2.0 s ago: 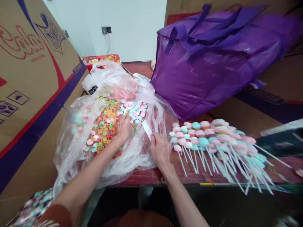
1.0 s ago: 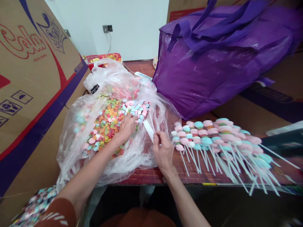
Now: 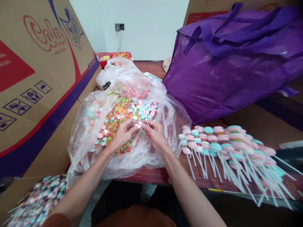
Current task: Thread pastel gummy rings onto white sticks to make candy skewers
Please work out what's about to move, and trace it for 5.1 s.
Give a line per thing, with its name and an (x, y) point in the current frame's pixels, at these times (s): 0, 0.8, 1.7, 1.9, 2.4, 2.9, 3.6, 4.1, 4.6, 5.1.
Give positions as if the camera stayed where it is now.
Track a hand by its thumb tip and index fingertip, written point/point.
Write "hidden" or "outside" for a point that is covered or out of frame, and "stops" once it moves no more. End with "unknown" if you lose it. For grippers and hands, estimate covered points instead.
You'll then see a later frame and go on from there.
white skewer stick: (148, 122) (142, 130) (131, 143) (136, 145) (145, 142) (145, 142) (145, 141) (143, 139) (143, 139) (140, 141)
pink marshmallow candy: (138, 125) (132, 126) (126, 134) (133, 140) (144, 139) (143, 139) (143, 138) (142, 136) (141, 135) (137, 136)
left hand: (140, 128)/(139, 127) (134, 127)/(132, 124) (127, 136)/(129, 131) (132, 143)/(135, 136) (130, 132)/(134, 134) (138, 125)/(139, 126) (135, 125)/(137, 127) (138, 127)/(135, 127) (139, 129)/(135, 126) (136, 127)/(134, 126)
right hand: (142, 123)/(141, 124) (146, 140)/(140, 141) (136, 151)/(129, 143) (137, 148)/(131, 141) (149, 149)/(144, 142) (149, 148)/(144, 143) (148, 148)/(143, 142) (147, 147)/(142, 142) (146, 146)/(141, 141) (144, 146)/(138, 147)

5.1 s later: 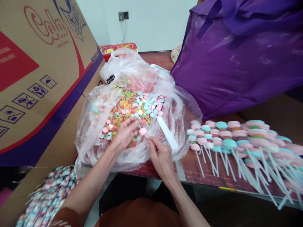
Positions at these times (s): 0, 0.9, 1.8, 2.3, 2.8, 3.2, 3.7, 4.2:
white skewer stick: (146, 136) (152, 134) (152, 134) (152, 135) (149, 135) (149, 135) (148, 136) (157, 136)
pink marshmallow candy: (143, 131) (151, 133) (152, 133) (151, 133) (148, 134) (148, 134) (147, 135) (156, 134)
orange gummy ring: (139, 127) (150, 128) (150, 128) (149, 128) (146, 129) (146, 129) (145, 130) (155, 130)
pale blue-white marshmallow candy: hidden hidden hidden (142, 117) (141, 118) (141, 120) (143, 125) (154, 126)
left hand: (141, 121)/(139, 120) (140, 111)/(142, 113) (144, 110)/(147, 108) (145, 120)/(143, 117) (144, 121)/(142, 115) (143, 123)/(142, 116) (142, 127)/(146, 121) (143, 120)/(149, 120)
right hand: (150, 141)/(144, 141) (154, 139)/(149, 140) (154, 139)/(149, 141) (153, 139)/(148, 140) (151, 140)/(146, 140) (151, 140)/(146, 140) (149, 139)/(147, 145) (158, 138)/(156, 146)

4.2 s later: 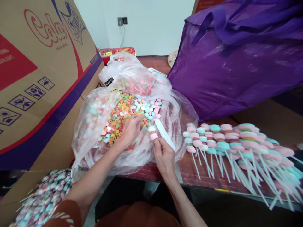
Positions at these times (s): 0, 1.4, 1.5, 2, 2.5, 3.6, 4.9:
white skewer stick: (154, 138) (148, 139) (148, 139) (147, 139) (147, 139) (147, 139) (143, 137)
pink marshmallow candy: (154, 136) (147, 137) (147, 137) (147, 138) (146, 138) (146, 137) (142, 136)
orange gummy ring: (152, 132) (145, 134) (145, 134) (145, 134) (145, 133) (145, 133) (141, 132)
pale blue-white marshmallow candy: (151, 129) (143, 129) (143, 130) (143, 130) (144, 129) (143, 128) (139, 128)
left hand: (140, 123)/(146, 122) (144, 118)/(143, 121) (143, 118)/(142, 121) (142, 119)/(140, 120) (143, 121)/(141, 120) (141, 121)/(141, 122) (140, 121)/(141, 125)
right hand: (155, 141)/(153, 149) (150, 143)/(146, 147) (150, 143)/(146, 148) (149, 144)/(146, 148) (149, 143)/(146, 149) (148, 142)/(146, 148) (145, 140)/(142, 148)

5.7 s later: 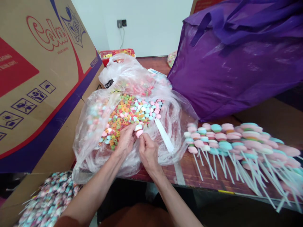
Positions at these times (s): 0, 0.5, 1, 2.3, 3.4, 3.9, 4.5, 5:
white skewer stick: (141, 135) (154, 135) (154, 135) (149, 137) (146, 139) (146, 139) (146, 140) (214, 153)
pink marshmallow candy: (140, 133) (153, 133) (153, 134) (148, 136) (145, 137) (145, 137) (146, 138) (212, 146)
orange gummy ring: (139, 131) (152, 130) (153, 130) (146, 133) (143, 134) (143, 134) (145, 135) hidden
pale blue-white marshmallow candy: (138, 127) (151, 127) (151, 127) (144, 129) (141, 131) (142, 131) (143, 132) (210, 140)
yellow-orange gummy ring: (146, 124) (150, 123) (150, 123) (142, 125) (139, 127) (140, 128) (143, 129) hidden
pale pastel marshmallow candy: hidden hidden hidden (137, 123) (135, 121) (139, 125) (141, 126) (209, 132)
left hand: (140, 123)/(140, 126) (142, 112)/(146, 112) (145, 107)/(147, 107) (140, 122)/(136, 118) (134, 123)/(135, 117) (135, 127)/(140, 122) (141, 128)/(141, 123) (141, 131)/(145, 128)
right hand: (142, 137)/(139, 143) (155, 137)/(154, 146) (156, 137)/(154, 145) (150, 140)/(148, 147) (148, 142)/(145, 147) (148, 141)/(146, 148) (152, 142)/(147, 148) (218, 152)/(217, 149)

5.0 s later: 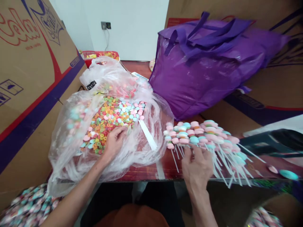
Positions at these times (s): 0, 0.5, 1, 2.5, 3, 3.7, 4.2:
white skewer stick: hidden hidden (145, 128) (130, 134) (129, 135) (126, 139) (129, 141)
light blue marshmallow candy: hidden hidden hidden (123, 119) (121, 121) (122, 130) (128, 139)
left hand: (125, 132)/(128, 129) (130, 116)/(132, 118) (128, 117)/(131, 114) (125, 124)/(125, 117) (124, 125)/(124, 119) (122, 132)/(125, 127) (112, 133)/(118, 129)
right hand: (188, 145)/(187, 143) (150, 135)/(147, 136) (151, 134)/(148, 136) (139, 146)/(134, 147) (137, 147)/(132, 147) (129, 145)/(123, 140) (133, 148)/(129, 143)

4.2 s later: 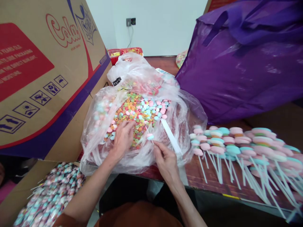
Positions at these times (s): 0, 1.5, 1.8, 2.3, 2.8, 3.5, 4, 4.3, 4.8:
white skewer stick: (151, 139) (144, 141) (140, 148) (148, 141) (149, 143) (150, 143) (153, 142) (149, 143) (146, 144)
light blue marshmallow candy: (150, 137) (143, 138) (138, 145) (148, 141) (148, 143) (150, 142) (152, 141) (149, 142) (146, 143)
red gummy ring: hidden (138, 128) (132, 138) (146, 136) (146, 137) (148, 137) (151, 135) (146, 136) (143, 137)
light blue marshmallow candy: hidden hidden hidden hidden hidden hidden (148, 112) (140, 124) (139, 127)
left hand: (134, 128)/(140, 125) (140, 128)/(137, 128) (135, 139)/(132, 134) (136, 123)/(138, 125) (137, 119)/(140, 119) unknown
right hand: (155, 146)/(150, 141) (150, 149)/(143, 144) (146, 154)/(139, 153) (151, 148)/(146, 147) (151, 149)/(147, 149) (153, 149)/(148, 148) (155, 148)/(150, 147) (152, 149)/(147, 148) (149, 148)/(145, 151)

